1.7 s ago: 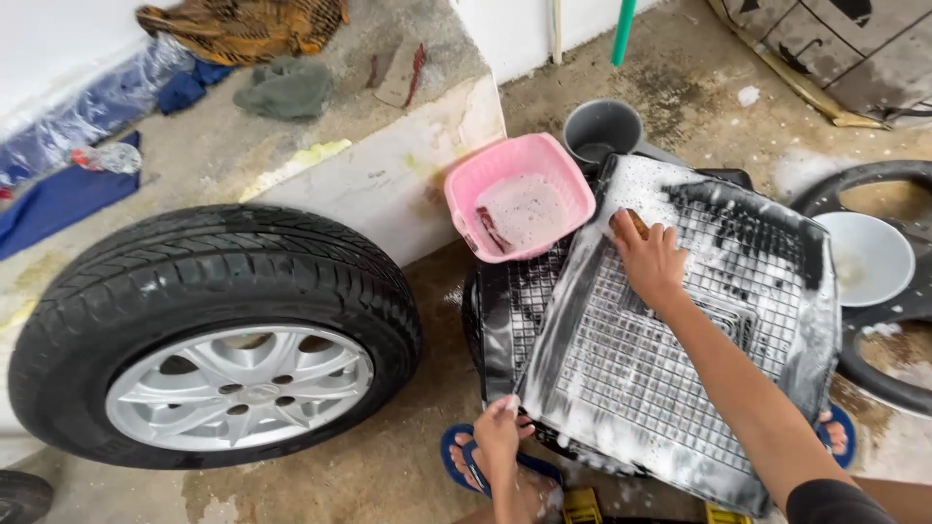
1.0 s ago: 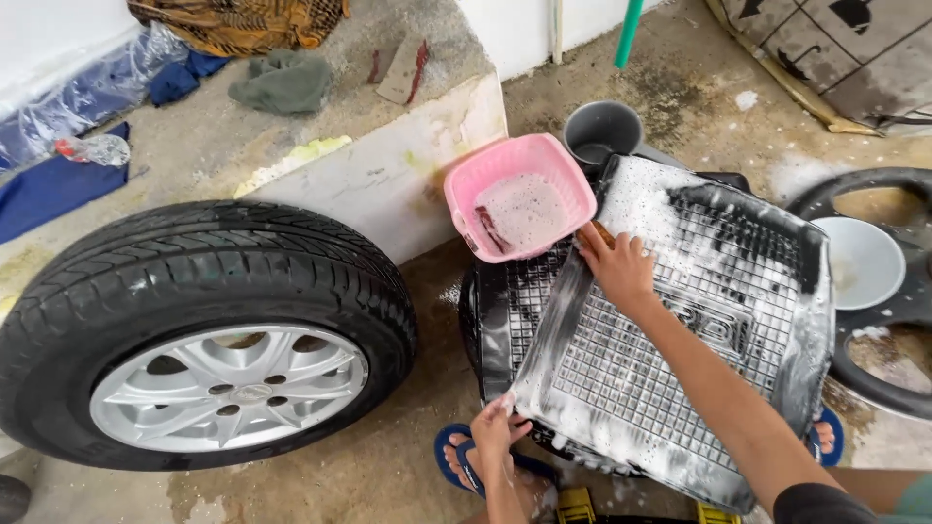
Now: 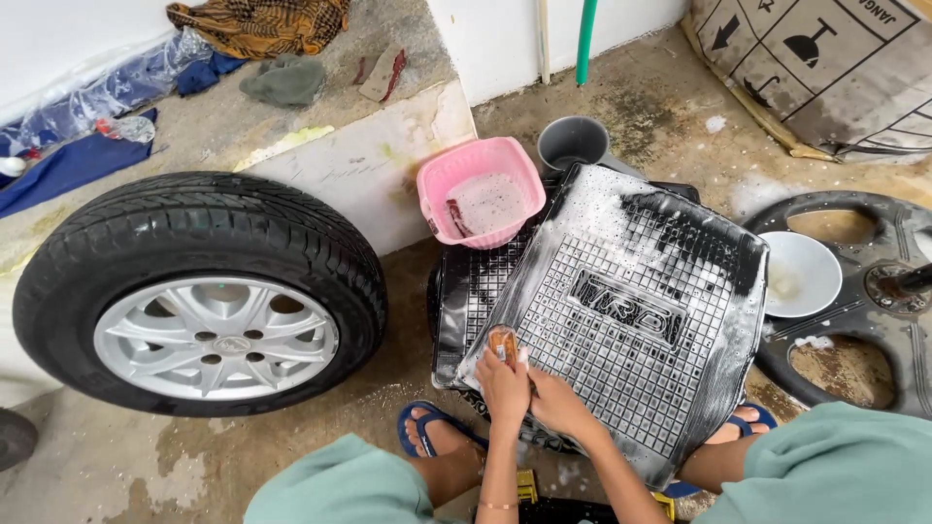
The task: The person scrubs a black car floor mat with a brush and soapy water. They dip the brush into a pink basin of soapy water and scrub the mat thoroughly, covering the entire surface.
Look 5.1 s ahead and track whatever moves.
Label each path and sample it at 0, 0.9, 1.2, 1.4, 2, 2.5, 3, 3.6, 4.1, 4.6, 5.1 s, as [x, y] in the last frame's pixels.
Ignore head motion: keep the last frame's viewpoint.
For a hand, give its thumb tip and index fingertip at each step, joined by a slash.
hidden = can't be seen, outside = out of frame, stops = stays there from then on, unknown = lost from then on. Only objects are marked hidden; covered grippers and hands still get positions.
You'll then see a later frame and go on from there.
wooden scrub brush: [504, 349] [542, 260] [544, 268] [480, 352] [550, 250] [470, 364] [545, 254] [528, 290] [500, 337] [538, 260] [507, 329]
left hand: [523, 347]/[481, 348] [554, 266]/[534, 248] [557, 274]/[532, 254] [491, 350]/[495, 346] [552, 257]/[538, 236] [479, 373]/[450, 358] [551, 267]/[532, 242] [528, 293]/[513, 276] [520, 345]/[490, 334] [556, 265]/[522, 247] [520, 339]/[491, 323]
right hand: [525, 392]/[511, 374] [562, 272]/[568, 248] [565, 273]/[571, 247] [567, 277]/[571, 243] [565, 276]/[570, 249] [564, 274]/[569, 247] [563, 275]/[569, 250] [564, 273]/[569, 246] [564, 277]/[580, 246] stops

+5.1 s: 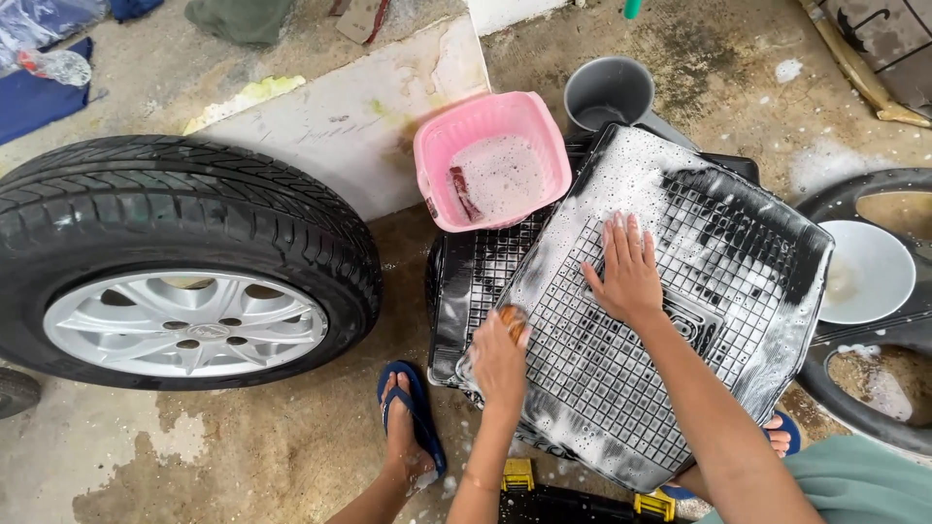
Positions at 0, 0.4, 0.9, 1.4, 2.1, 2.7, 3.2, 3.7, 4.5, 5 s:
wooden scrub brush: [511, 323] [569, 236] [532, 293] [490, 339] [509, 298] [569, 227] [519, 306] [543, 303] [581, 274] [546, 341]
black rubber car floor mat: [655, 306] [652, 306] [650, 304] [662, 309] [653, 310] [646, 306] [649, 298] [651, 310] [649, 313] [644, 341]
left hand: [525, 335]/[494, 314] [588, 245]/[556, 224] [543, 296]/[519, 280] [503, 339]/[481, 337] [531, 301]/[514, 291] [582, 238]/[556, 213] [533, 309]/[519, 306] [561, 309]/[533, 295] [596, 285]/[568, 259] [534, 338]/[524, 323]
right hand: [580, 264]/[607, 224] [580, 266]/[606, 225] [581, 263]/[608, 223] [583, 266]/[609, 226] [580, 266]/[607, 228] [582, 265]/[608, 225] [581, 263]/[607, 223] [581, 266]/[606, 229] [596, 261]/[609, 224] [587, 321]/[576, 309]

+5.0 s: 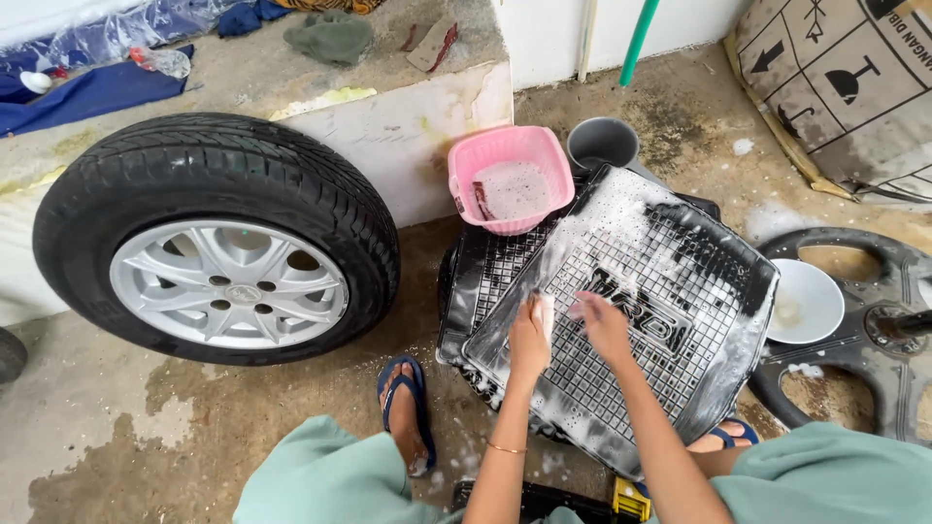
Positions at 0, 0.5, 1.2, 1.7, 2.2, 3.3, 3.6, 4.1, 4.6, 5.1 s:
wooden scrub brush: [543, 317] [571, 320] [584, 205] [578, 220] [556, 230] [598, 219] [555, 284] [550, 335] [548, 353] [556, 338]
black rubber car floor mat: [628, 317] [628, 317] [609, 282] [610, 280] [610, 286] [620, 297] [625, 297] stops
left hand: [534, 311]/[525, 303] [540, 303]/[539, 292] [470, 308]/[471, 305] [462, 316]/[474, 314] [466, 317]/[474, 325] [496, 292]/[492, 290] [509, 268]/[505, 253] [510, 264]/[507, 250] [509, 266]/[508, 253] [512, 273]/[516, 261]
right hand: [578, 303]/[569, 295] [577, 295]/[556, 314] [567, 200]/[580, 188] [571, 236]/[568, 204] [549, 239]/[553, 217] [585, 225]/[593, 206] [551, 293]/[544, 270] [550, 346]/[532, 328] [550, 363]/[531, 347] [549, 355]/[538, 333]

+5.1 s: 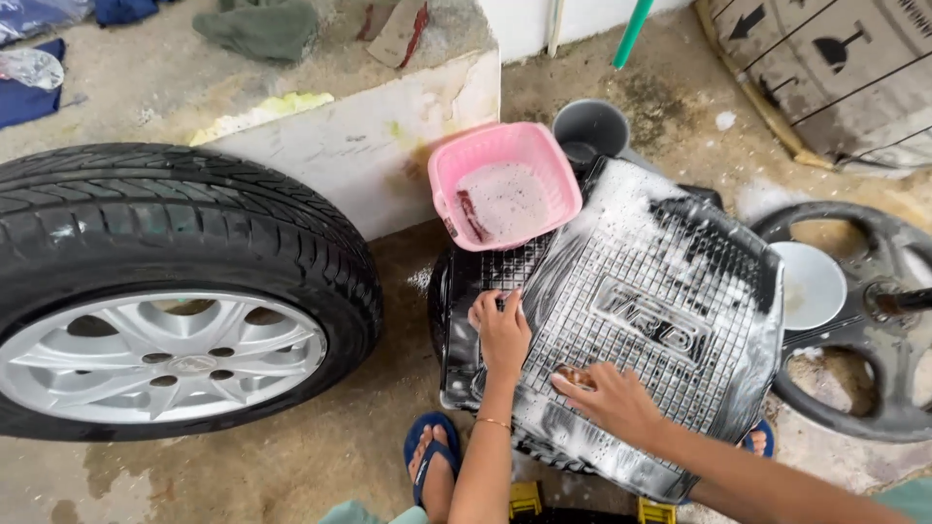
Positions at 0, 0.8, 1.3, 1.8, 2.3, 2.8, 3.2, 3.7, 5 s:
wooden scrub brush: [577, 380] [666, 231] [648, 216] [637, 200] [610, 208] [610, 227] [596, 300] [601, 318] [550, 326]
left hand: [517, 308]/[521, 294] [516, 305]/[522, 294] [515, 309]/[525, 297] [500, 322]/[516, 304] [500, 321]/[507, 322] [499, 319]/[507, 327] [501, 317]/[508, 327] [502, 318]/[509, 326] [498, 313]/[504, 316]
right hand: [571, 399]/[557, 377] [653, 239]/[663, 224] [631, 225]/[642, 201] [621, 205]/[634, 183] [590, 211]/[603, 192] [591, 230]/[609, 210] [600, 297]/[589, 283] [610, 314]/[594, 304] [539, 341]/[535, 319]

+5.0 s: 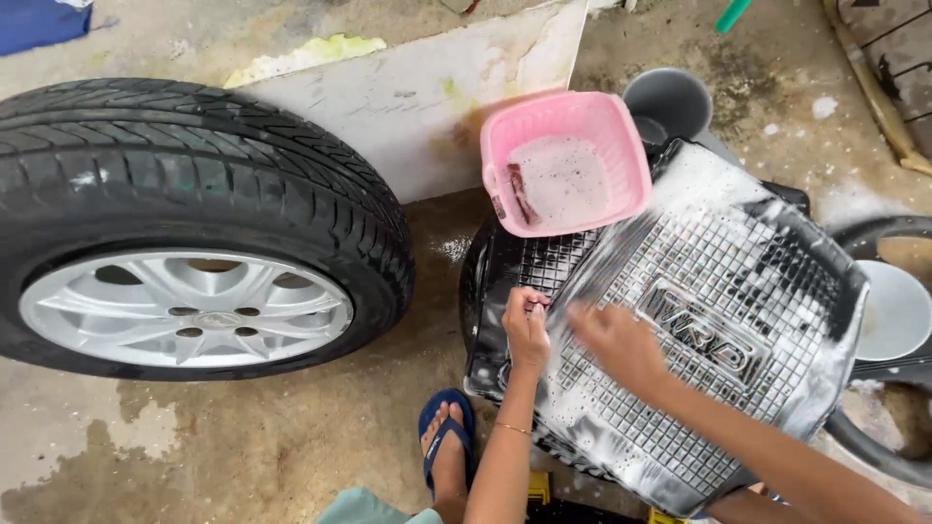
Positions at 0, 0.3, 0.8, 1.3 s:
wooden scrub brush: [588, 320] [693, 198] [615, 261] [600, 267]
black rubber car floor mat: [695, 327] [705, 333] [687, 342] [679, 339]
left hand: [535, 301]/[541, 304] [536, 306]/[533, 299] [520, 314]/[527, 309] [496, 332]/[503, 324]
right hand: [574, 335]/[573, 311] [672, 201]/[689, 183] [610, 279]/[612, 253] [575, 275]/[586, 249]

